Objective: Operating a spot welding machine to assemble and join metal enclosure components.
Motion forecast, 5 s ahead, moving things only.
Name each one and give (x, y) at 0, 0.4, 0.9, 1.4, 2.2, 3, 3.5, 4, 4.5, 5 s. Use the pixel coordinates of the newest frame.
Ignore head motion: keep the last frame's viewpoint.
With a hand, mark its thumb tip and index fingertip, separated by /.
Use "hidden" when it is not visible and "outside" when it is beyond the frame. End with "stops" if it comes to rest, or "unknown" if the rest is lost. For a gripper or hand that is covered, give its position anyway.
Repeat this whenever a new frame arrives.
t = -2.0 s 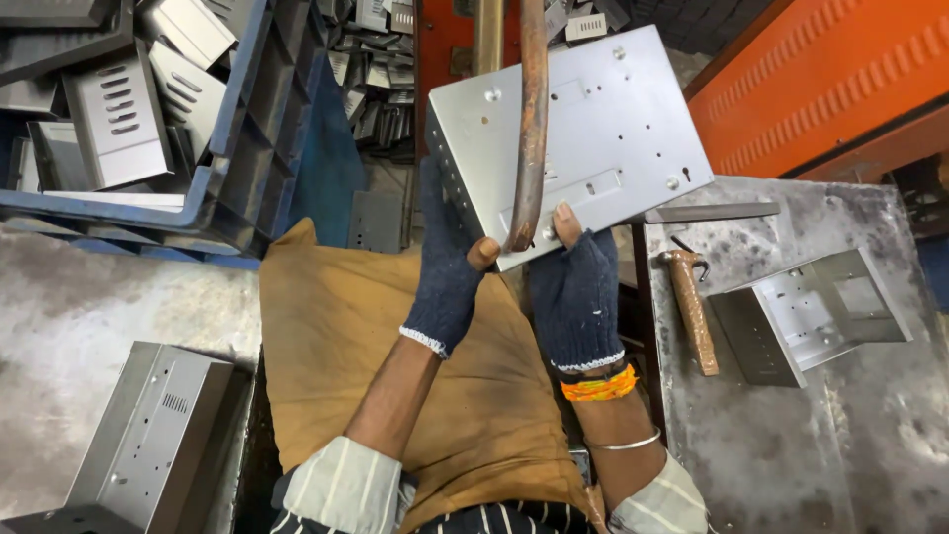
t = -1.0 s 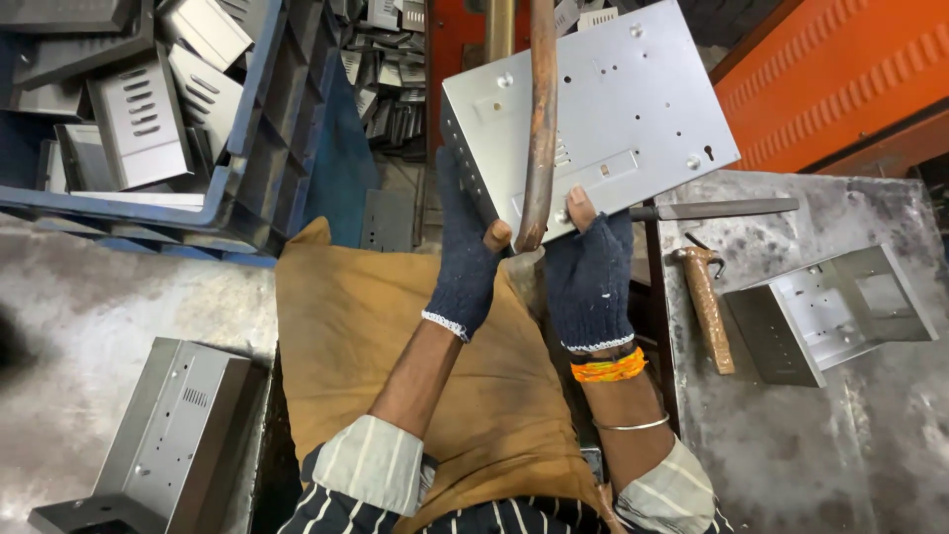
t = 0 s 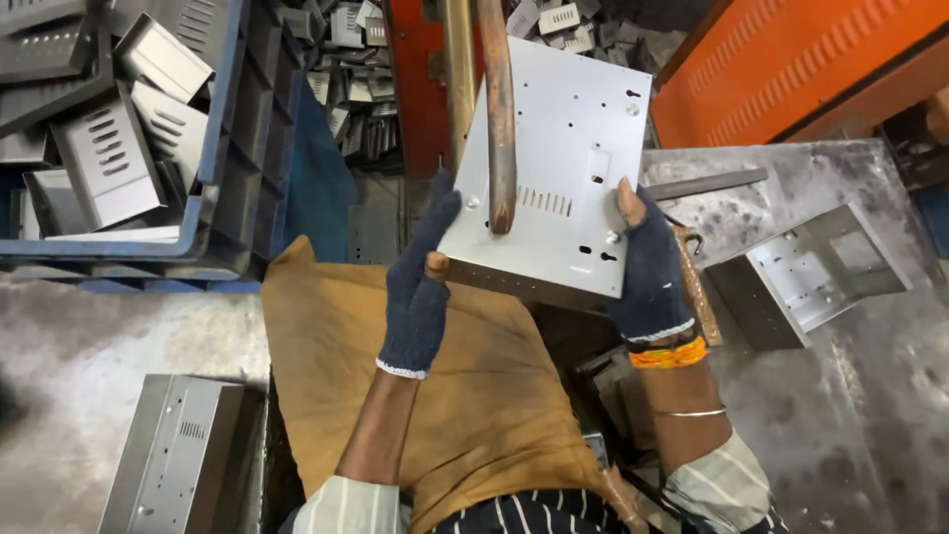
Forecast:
grey sheet-metal enclosure with end panel: (549, 171) (561, 146) (562, 125) (555, 113) (524, 116) (414, 129) (483, 131) (497, 239) (569, 179) (574, 189)
left hand: (435, 244)/(440, 214) (462, 222)/(481, 198) (460, 220)/(478, 197) (518, 247)/(487, 187) (468, 254)/(447, 210) (356, 253)/(353, 241) (421, 255)/(410, 227) (447, 220)/(410, 195) (490, 242)/(445, 144) (483, 251)/(456, 171)
right hand: (625, 185)/(586, 172) (613, 176)/(608, 163) (603, 175)/(603, 140) (613, 120)/(592, 96) (585, 130)/(565, 108) (489, 147)/(487, 112) (558, 145)/(541, 102) (548, 195)/(561, 160) (527, 173)/(555, 200) (528, 197)/(549, 213)

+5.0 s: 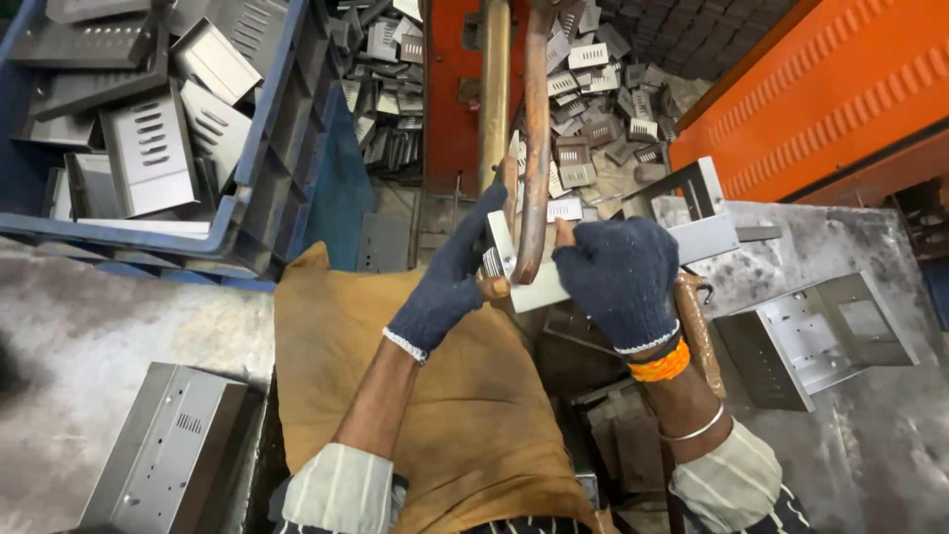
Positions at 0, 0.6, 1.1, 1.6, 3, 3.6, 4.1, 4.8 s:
grey sheet-metal enclosure with end panel: (608, 237) (607, 261) (498, 357) (461, 255) (479, 220) (569, 385) (886, 353) (841, 389)
left hand: (511, 286)/(491, 203) (428, 243)/(490, 206) (388, 332)/(387, 340) (496, 229)/(460, 245) (514, 206)/(490, 203) (631, 381)/(597, 396) (819, 500)/(857, 482) (755, 466)/(769, 455)
right hand: (563, 240)/(582, 258) (558, 252)/(571, 267) (619, 318)/(562, 296) (553, 313)/(559, 226) (574, 255)/(589, 189) (706, 359)/(644, 324) outside (871, 430)/(873, 453)

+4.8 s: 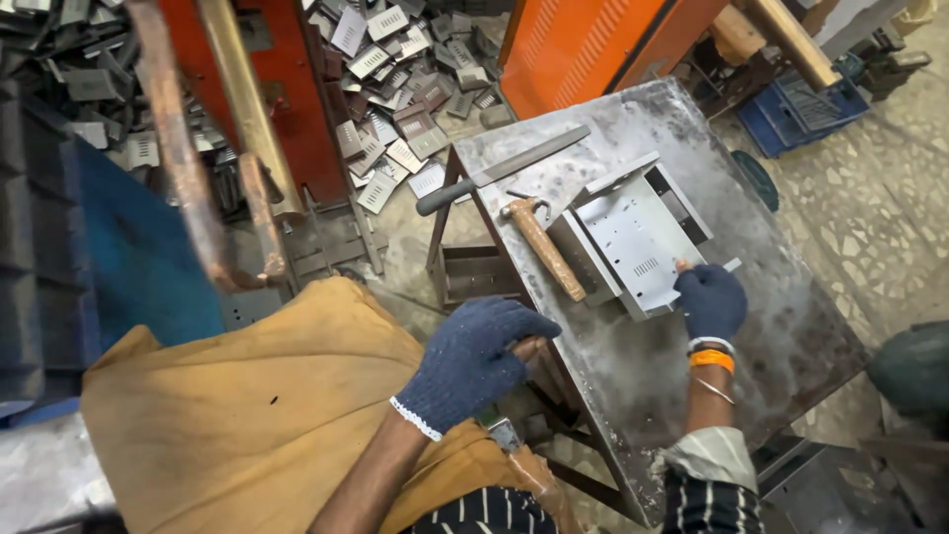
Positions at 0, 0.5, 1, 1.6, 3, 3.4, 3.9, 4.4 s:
grey sheet-metal enclosure with end panel: (645, 240) (643, 235) (605, 238) stops
bent perforated sheet-metal chassis: outside outside outside outside (208, 195) (347, 208) (271, 270) (301, 260)
small louvered metal end panel: outside outside outside outside outside (134, 378) (278, 343) (267, 326)
left hand: (538, 350)/(548, 333) (486, 339)/(492, 319) (380, 331)/(381, 328) outside outside (60, 418)/(158, 345) (209, 345)/(267, 337) (206, 331)/(263, 298)
right hand: (681, 264)/(692, 281) (701, 244)/(695, 265) (488, 280)/(492, 277) outside (270, 484)/(291, 418) (372, 248)/(370, 218) (312, 337)/(328, 288) (327, 336)/(339, 291)

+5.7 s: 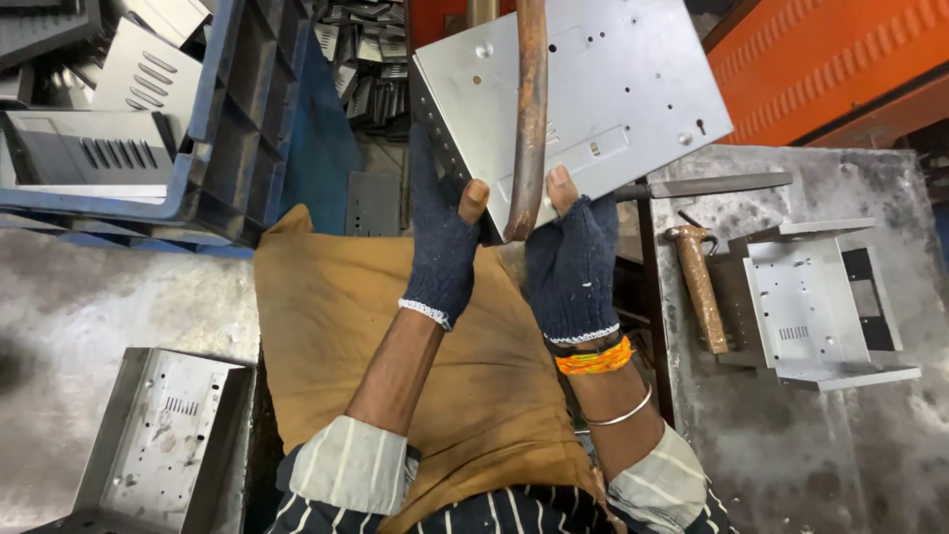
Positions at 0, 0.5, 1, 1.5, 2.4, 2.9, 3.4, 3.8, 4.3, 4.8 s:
bent perforated sheet-metal chassis: (571, 107) (572, 104) (566, 105) (570, 107) (561, 137) (576, 135) (598, 123) (594, 112) (594, 98) (565, 86)
small louvered metal end panel: (449, 148) (446, 142) (453, 157) (451, 162) (459, 229) (540, 254) (556, 254) (559, 255) (591, 242) (559, 234)
left hand: (487, 184)/(425, 122) (483, 185)/(425, 123) (521, 250)/(428, 128) (517, 250)/(422, 131) (413, 204)/(384, 147) (461, 213)/(487, 171) (477, 211)/(498, 190) (475, 222)/(493, 203) (535, 240)/(512, 161) (471, 233)/(450, 154)
right hand: (564, 176)/(553, 163) (559, 179)/(549, 158) (558, 205)/(559, 163) (561, 212)/(554, 163) (570, 207)/(579, 161) (648, 166)/(609, 143) (649, 166)/(635, 125) (644, 161)/(633, 117) (660, 126)/(637, 90) (623, 122)/(607, 86)

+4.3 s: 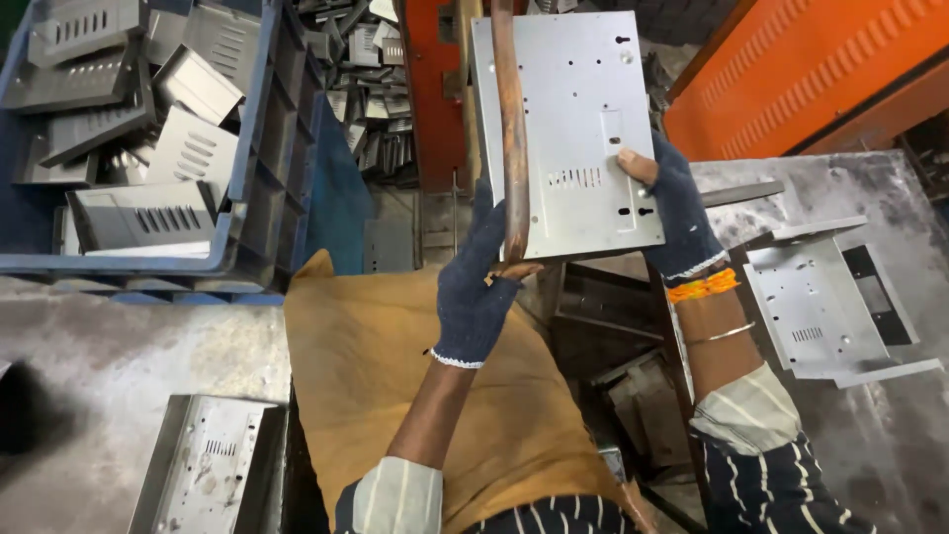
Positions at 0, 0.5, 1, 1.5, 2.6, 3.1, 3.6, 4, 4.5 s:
bent perforated sheet-metal chassis: (569, 136) (544, 103) (517, 102) (564, 122) (610, 192) (628, 194) (513, 357) (420, 373) (403, 221)
small louvered metal end panel: (581, 258) (553, 254) (489, 260) (510, 262) (487, 237) (488, 207) (451, 314) hidden hidden
left hand: (533, 261)/(504, 195) (476, 260)/(452, 194) (420, 267)/(396, 211) (449, 256)/(427, 208) (508, 259)/(481, 160) (500, 232)/(486, 147) (369, 284)/(414, 253) (459, 249)/(430, 282) (469, 182)/(426, 202)
right hand: (628, 154)/(608, 126) (596, 153)/(581, 126) (545, 156)/(536, 123) (588, 171)/(569, 150) (541, 193)/(564, 217) (543, 178)/(565, 199) (537, 273)/(559, 293) (585, 262)/(577, 231) (513, 259)/(535, 172)

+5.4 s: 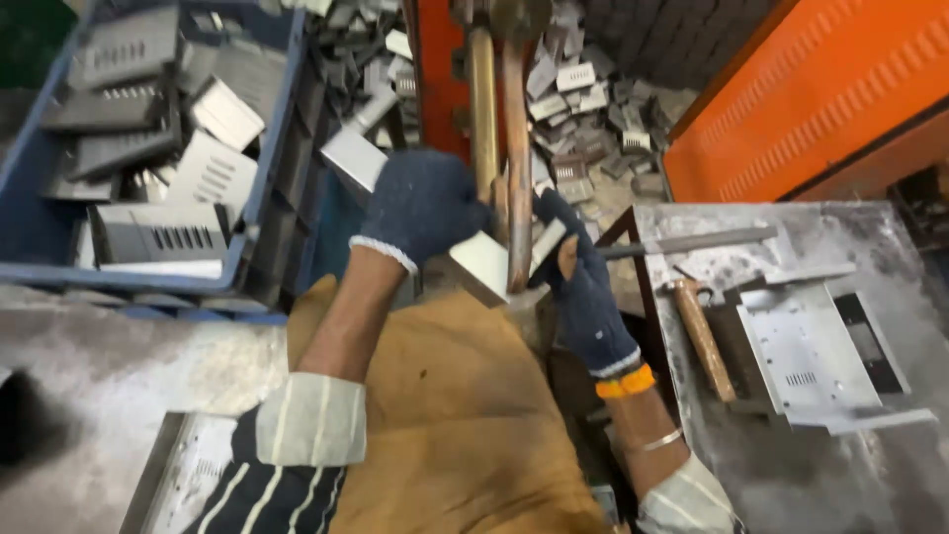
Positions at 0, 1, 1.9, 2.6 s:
bent perforated sheet-metal chassis: (445, 215) (912, 336) (701, 413) (701, 413)
bent perforated sheet-metal chassis: (178, 472) (178, 472) (178, 472) outside
left hand: (484, 207)/(458, 202) (724, 435)/(745, 415) (311, 419)/(302, 388) (190, 488)/(167, 433)
right hand: (570, 240)/(551, 194) (898, 353)/(905, 367) (436, 390)/(434, 373) (205, 474)/(150, 437)

